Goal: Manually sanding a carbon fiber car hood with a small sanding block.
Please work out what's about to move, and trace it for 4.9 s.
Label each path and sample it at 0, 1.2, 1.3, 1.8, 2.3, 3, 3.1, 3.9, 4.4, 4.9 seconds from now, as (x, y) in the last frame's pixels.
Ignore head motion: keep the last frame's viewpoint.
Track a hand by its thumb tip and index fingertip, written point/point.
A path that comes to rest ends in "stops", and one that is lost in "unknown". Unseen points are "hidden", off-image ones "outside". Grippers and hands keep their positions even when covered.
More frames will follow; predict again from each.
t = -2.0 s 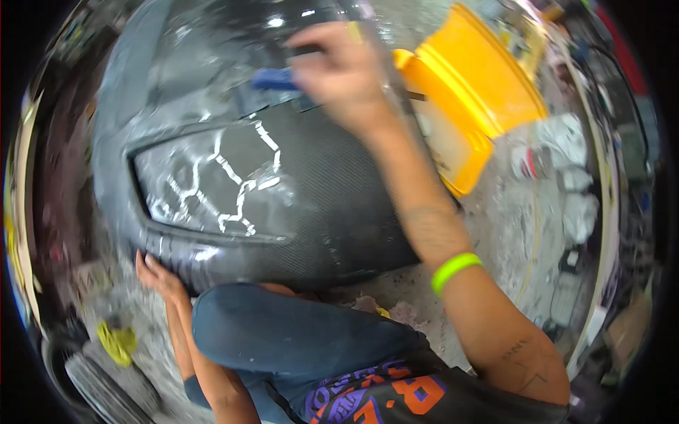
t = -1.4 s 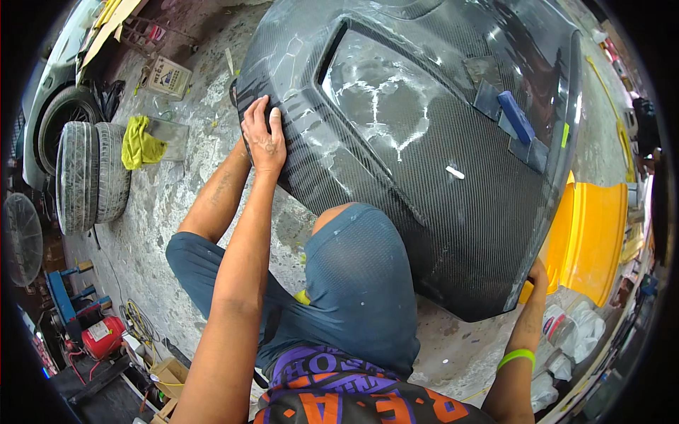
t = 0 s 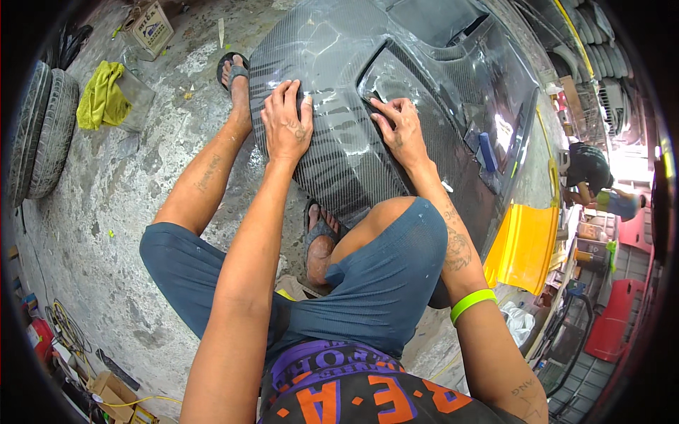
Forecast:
brown flat sanding block: (378, 85) (375, 112) (391, 125) (376, 92) (414, 95) (437, 122) (437, 122) (437, 122) (437, 122) (477, 163)
black sandpaper piece: (373, 96) (369, 105) (382, 120) (369, 86) (406, 87) (415, 103) (415, 103) (415, 103) (415, 103) (424, 116)
right hand: (376, 117)/(374, 100) (377, 122)/(370, 109) (384, 130)/(377, 117) (378, 107)/(370, 94) (411, 103)/(402, 91) (399, 126)/(367, 104) (392, 115)/(366, 92) (396, 136)/(371, 111) (400, 155)/(378, 130) (425, 133)/(436, 110)

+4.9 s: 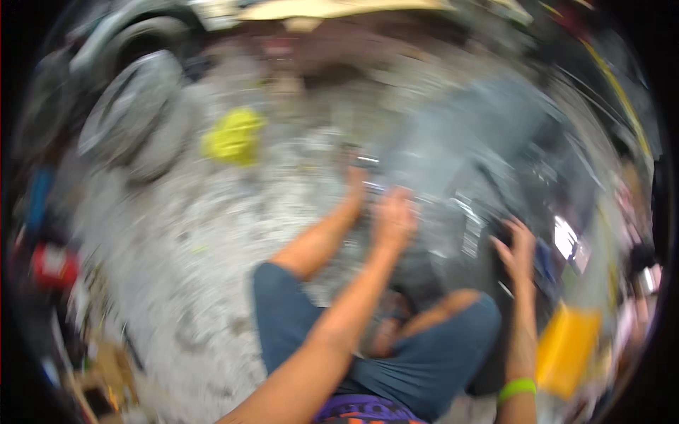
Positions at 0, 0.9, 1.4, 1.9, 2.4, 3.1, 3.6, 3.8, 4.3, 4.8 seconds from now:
brown flat sanding block: (540, 270) (567, 315) (553, 338) (539, 359) (528, 262) (470, 256) (416, 249) (411, 247) (405, 249) (391, 245)
black sandpaper piece: (503, 228) (568, 309) (555, 333) (540, 353) (525, 256) (401, 230) (385, 241) (383, 237) (378, 239) (395, 219)
left hand: (419, 206)/(412, 192) (378, 188)/(375, 177) (398, 194)/(391, 180) (396, 190)/(390, 176) (381, 212)/(384, 207) (386, 234)/(385, 215) (395, 244)/(395, 236) (394, 240)/(394, 233) (391, 241)/(390, 227) (394, 234)/(396, 226)
right hand: (502, 242)/(514, 223) (560, 312)/(566, 306) (507, 359)/(510, 357) (531, 354)/(531, 352) (521, 262)/(524, 255) (412, 233)/(412, 228) (395, 238)/(398, 232) (396, 238)/(402, 233) (392, 239)/(401, 231) (413, 219)/(420, 214)

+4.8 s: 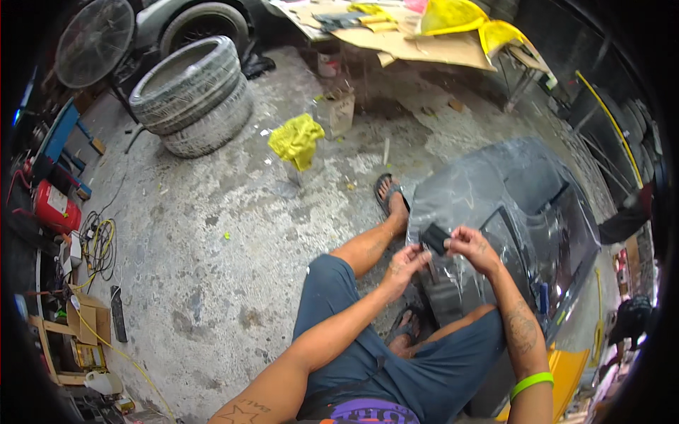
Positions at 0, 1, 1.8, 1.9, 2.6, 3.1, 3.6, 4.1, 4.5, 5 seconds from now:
brown flat sanding block: (426, 260) (417, 268) (417, 260) (417, 261) (417, 267) (415, 272) (414, 277) (412, 270) (417, 244) (419, 248)
black sandpaper piece: (435, 238) (435, 251) (433, 248) (433, 249) (430, 244) (427, 247) (427, 250) (425, 248) (425, 237) (425, 239)
left hand: (426, 253)/(426, 248) (425, 251)/(430, 244) (421, 246)/(424, 235) (421, 246)/(424, 234) (417, 243)/(426, 245) (414, 240)/(426, 247) (414, 242)/(426, 249) (417, 242)/(425, 252) (420, 248)/(422, 239) (426, 252)/(422, 243)
right hand: (445, 242)/(450, 240) (441, 245)/(439, 232) (439, 246)/(440, 243) (441, 244)/(443, 240) (440, 238)/(434, 230) (438, 240)/(430, 233) (436, 243)/(428, 236) (436, 240)/(439, 242) (431, 243)/(427, 236) (434, 243)/(430, 236)

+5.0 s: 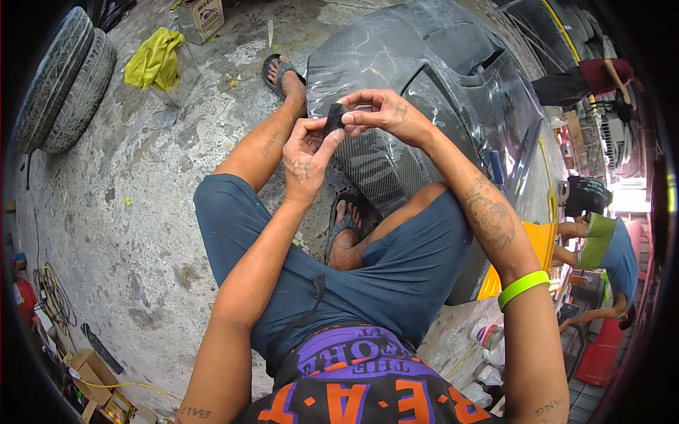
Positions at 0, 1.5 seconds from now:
brown flat sanding block: (329, 129) (427, 98)
black sandpaper piece: (334, 117) (419, 95)
left hand: (339, 132)/(331, 122) (326, 128)/(321, 122)
right hand: (346, 119)/(340, 112) (416, 101)/(424, 95)

